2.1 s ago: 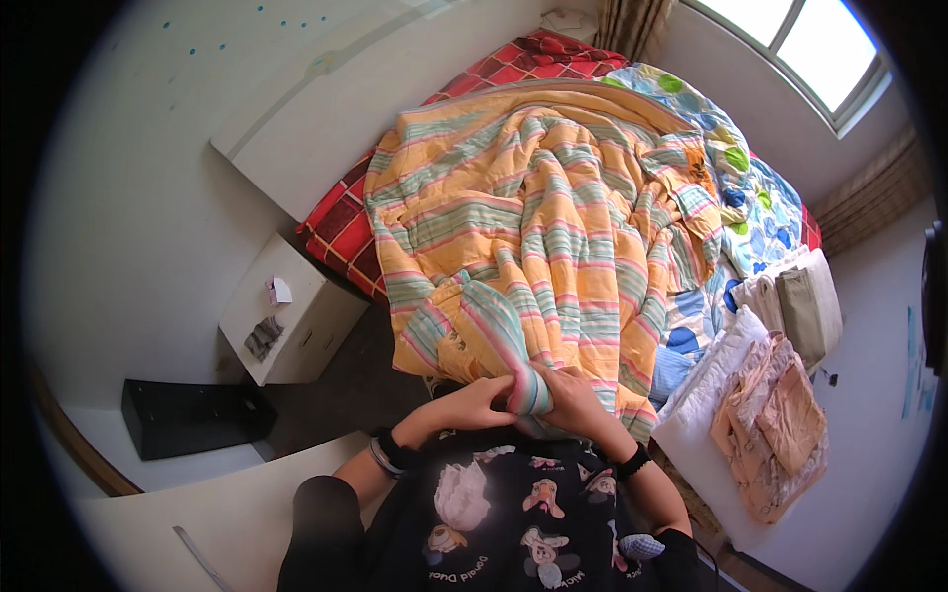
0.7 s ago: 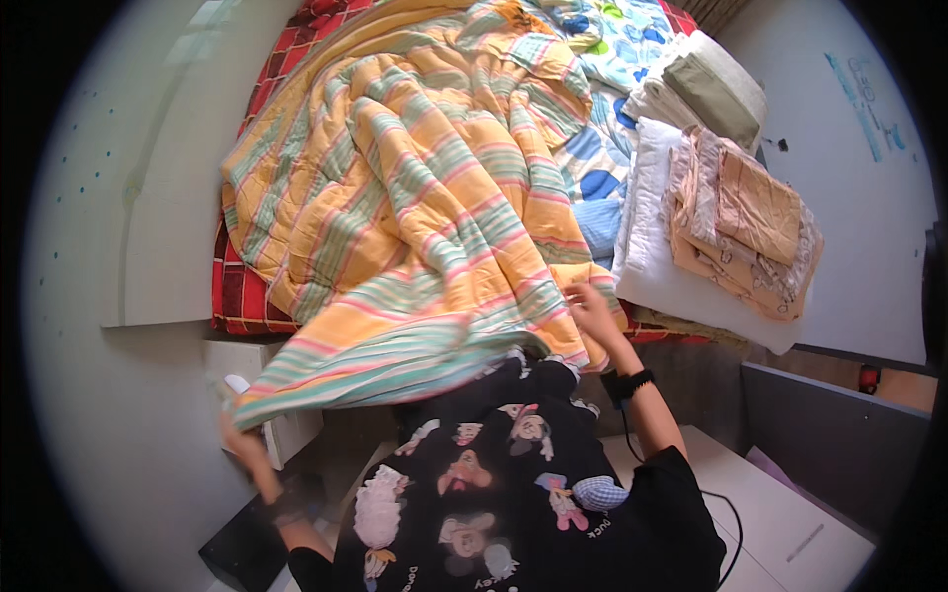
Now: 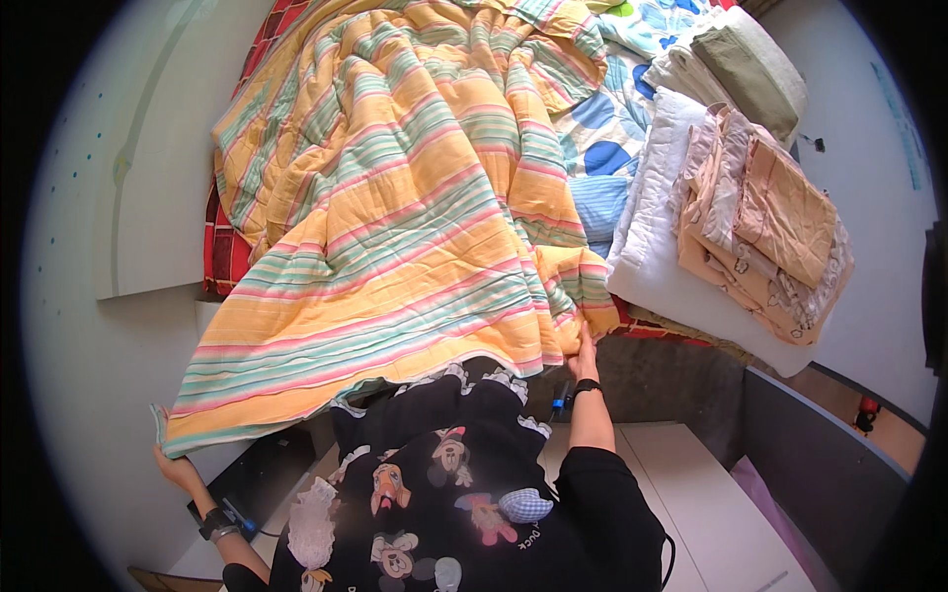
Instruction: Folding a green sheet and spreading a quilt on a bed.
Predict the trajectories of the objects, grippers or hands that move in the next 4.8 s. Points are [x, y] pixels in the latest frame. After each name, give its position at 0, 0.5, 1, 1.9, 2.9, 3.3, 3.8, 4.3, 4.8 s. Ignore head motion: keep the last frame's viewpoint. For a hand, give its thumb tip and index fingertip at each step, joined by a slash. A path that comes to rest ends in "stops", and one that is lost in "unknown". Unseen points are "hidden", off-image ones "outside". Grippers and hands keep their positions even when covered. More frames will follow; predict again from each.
orange striped quilt: [407, 185] [392, 155] [201, 142] [521, 188] [356, 163] [372, 159] [374, 169] [369, 175] [376, 169]
left hand: [169, 441]/[166, 437] [180, 417]/[179, 416] [183, 438]/[183, 434] [238, 470]/[229, 453] [438, 311]/[423, 289] [461, 309]/[454, 302] [435, 329]/[401, 298] [405, 328]/[442, 326] [462, 335]/[463, 331]
right hand: [581, 321]/[582, 318] [590, 222]/[604, 202] unknown

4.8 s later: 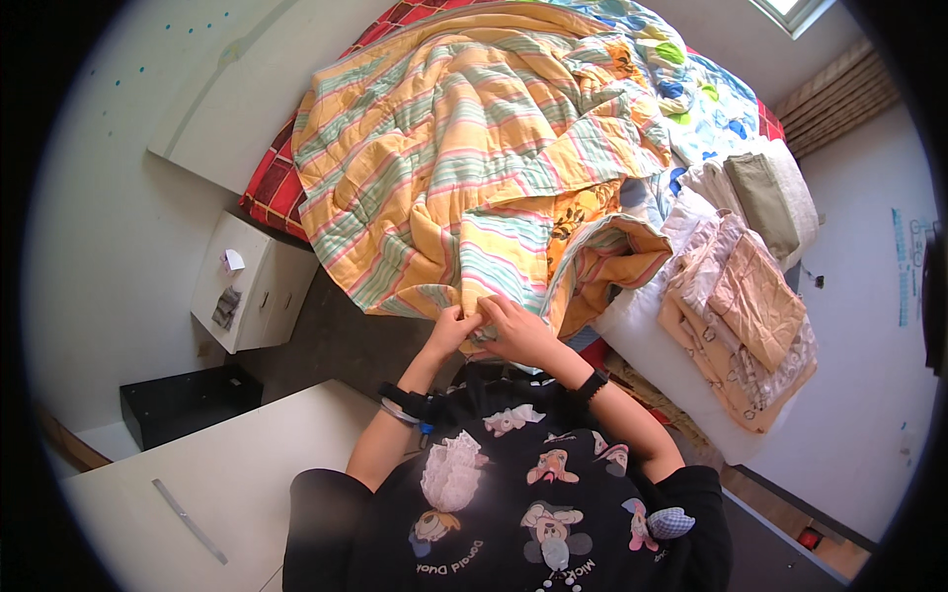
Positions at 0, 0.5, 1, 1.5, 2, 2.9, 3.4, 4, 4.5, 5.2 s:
orange striped quilt: [474, 160] [480, 153] [479, 158] [455, 166] [523, 131] [524, 162] [588, 151] [600, 146] [576, 158] [584, 179]
left hand: [480, 308]/[480, 309] [473, 298]/[477, 308] [502, 293]/[503, 289] [435, 316]/[398, 286] [545, 359]/[514, 306] [509, 346]/[491, 336] [370, 313]/[367, 305] [483, 298]/[485, 295] [492, 335]/[478, 319] [467, 353]/[463, 350]
right hand: [489, 338]/[485, 301] [495, 329]/[481, 312] [509, 310]/[507, 277] [535, 281]/[532, 250] [707, 69]/[703, 60] [683, 85]/[680, 77] [784, 41]/[776, 33] [829, 250]/[827, 239] [785, 288]/[783, 282] [795, 276]/[793, 272]

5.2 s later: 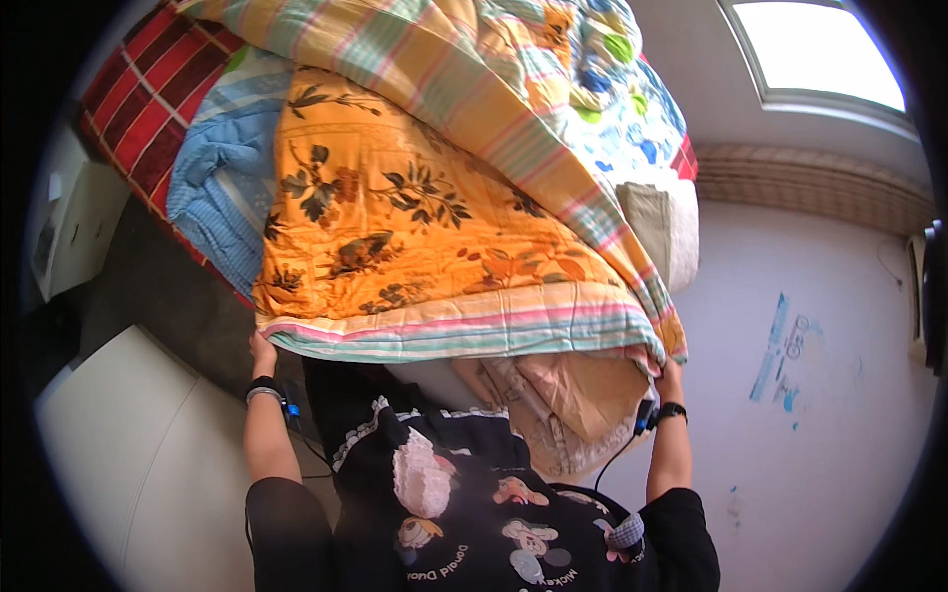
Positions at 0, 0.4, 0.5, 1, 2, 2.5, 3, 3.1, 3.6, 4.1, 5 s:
orange striped quilt: [452, 155] [469, 154] [490, 145] [448, 170] [502, 163] [451, 98] [427, 57] [418, 87] [399, 91] [400, 87] [418, 142]
left hand: [265, 322]/[263, 317] [225, 282]/[224, 274] [176, 251]/[174, 237] [65, 268]/[63, 254] [103, 253]/[109, 245] [151, 32]/[160, 38] unknown
right hand: [663, 344]/[661, 338] [715, 304]/[715, 293] [743, 288]/[739, 279] [674, 386]/[677, 376] [686, 393]/[694, 382] [702, 280]/[712, 272] [554, 428]/[555, 415] [493, 429]/[503, 424] [420, 421]/[441, 424] [417, 422]/[428, 424] [387, 424]/[405, 412]

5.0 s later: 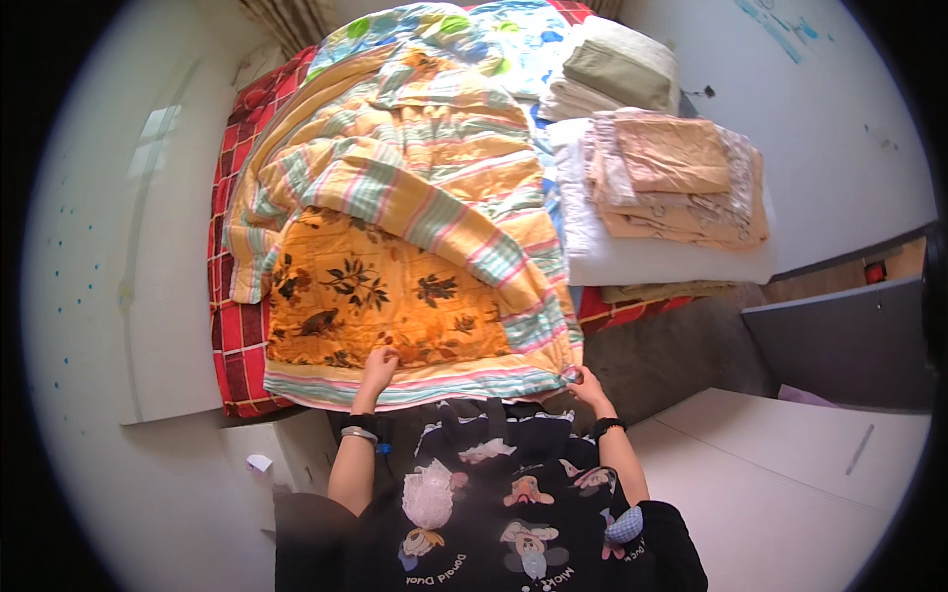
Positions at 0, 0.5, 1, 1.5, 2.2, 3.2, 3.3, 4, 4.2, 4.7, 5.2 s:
orange striped quilt: [407, 222] [361, 176] stops
left hand: [393, 355]/[393, 350] [496, 330]/[485, 312] [698, 266]/[700, 248] [747, 234]/[743, 225] [721, 249]/[706, 240] [682, 87]/[673, 86] [667, 71]/[657, 70] [602, 11]/[597, 14] [606, 22]/[604, 26] outside outside
right hand: [568, 381]/[575, 362] [653, 437]/[653, 433] [700, 435]/[697, 434] [750, 380]/[748, 379] [792, 270]/[791, 269] [708, 60]/[706, 61] [703, 60]/[702, 62] [638, 11]/[637, 13] outside outside outside

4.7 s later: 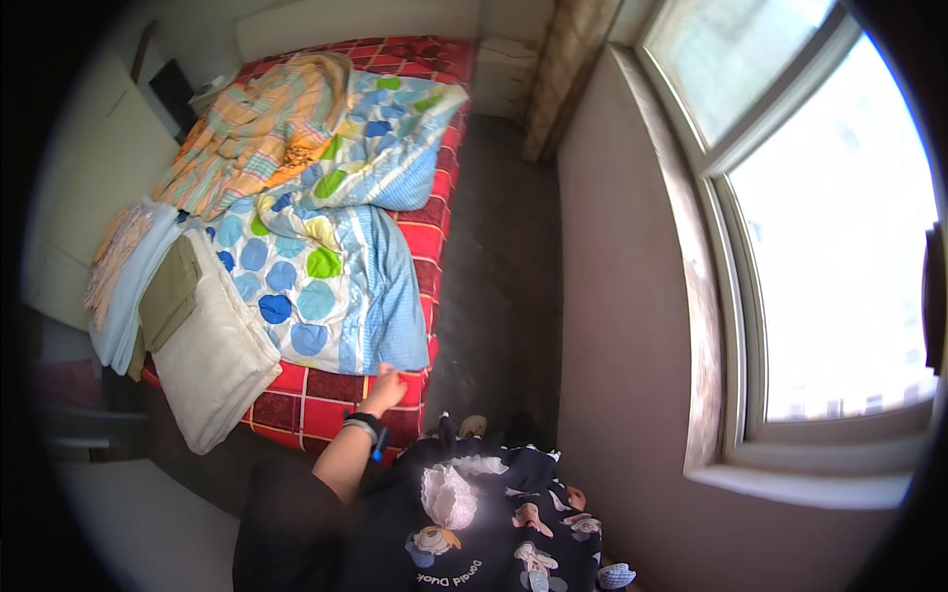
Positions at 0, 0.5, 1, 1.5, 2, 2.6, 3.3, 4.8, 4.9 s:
orange striped quilt: [259, 130] [259, 130] [259, 130] [259, 130] [259, 130] [292, 127] [296, 124] [307, 155] [305, 154]
left hand: [403, 379]/[398, 367] [429, 282]/[431, 281] [396, 230]/[395, 233] [382, 121]/[382, 124] [360, 103]/[342, 97] [365, 96]/[359, 100] [387, 74]/[381, 76] [370, 185]/[380, 190] [368, 184]/[378, 189]
right hand: [567, 482]/[567, 479] [601, 326]/[599, 326] [559, 178]/[557, 179] [516, 122]/[517, 125] [437, 105]/[427, 99] [436, 103]/[425, 101] [368, 85]/[366, 88] [366, 77]/[364, 83] [365, 76]/[363, 81]

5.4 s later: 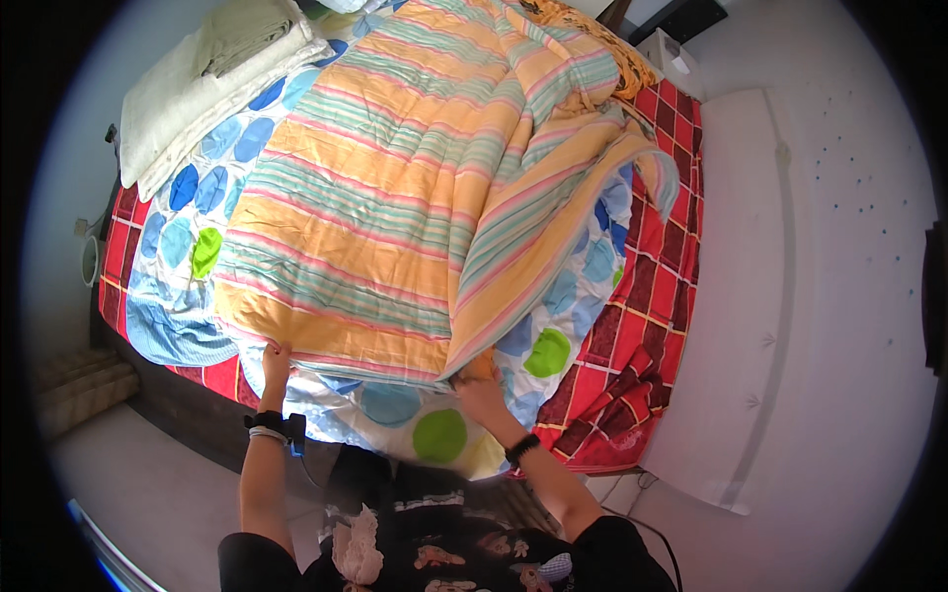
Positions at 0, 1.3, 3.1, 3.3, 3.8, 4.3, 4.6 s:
orange striped quilt: [437, 185] [438, 200] [414, 270] [425, 267] [436, 266] [437, 273] [436, 265]
left hand: [289, 338]/[285, 346] [286, 318]/[273, 323] [283, 429]/[274, 410] [378, 416]/[377, 386] [499, 420]/[494, 392] [516, 497]/[515, 480] [484, 466]/[474, 445]
right hand: [461, 390]/[459, 374] [521, 355]/[525, 341] [510, 419]/[507, 409] [526, 398]/[518, 391] [467, 459]/[468, 446] [618, 369]/[593, 348] [586, 367]/[591, 352]

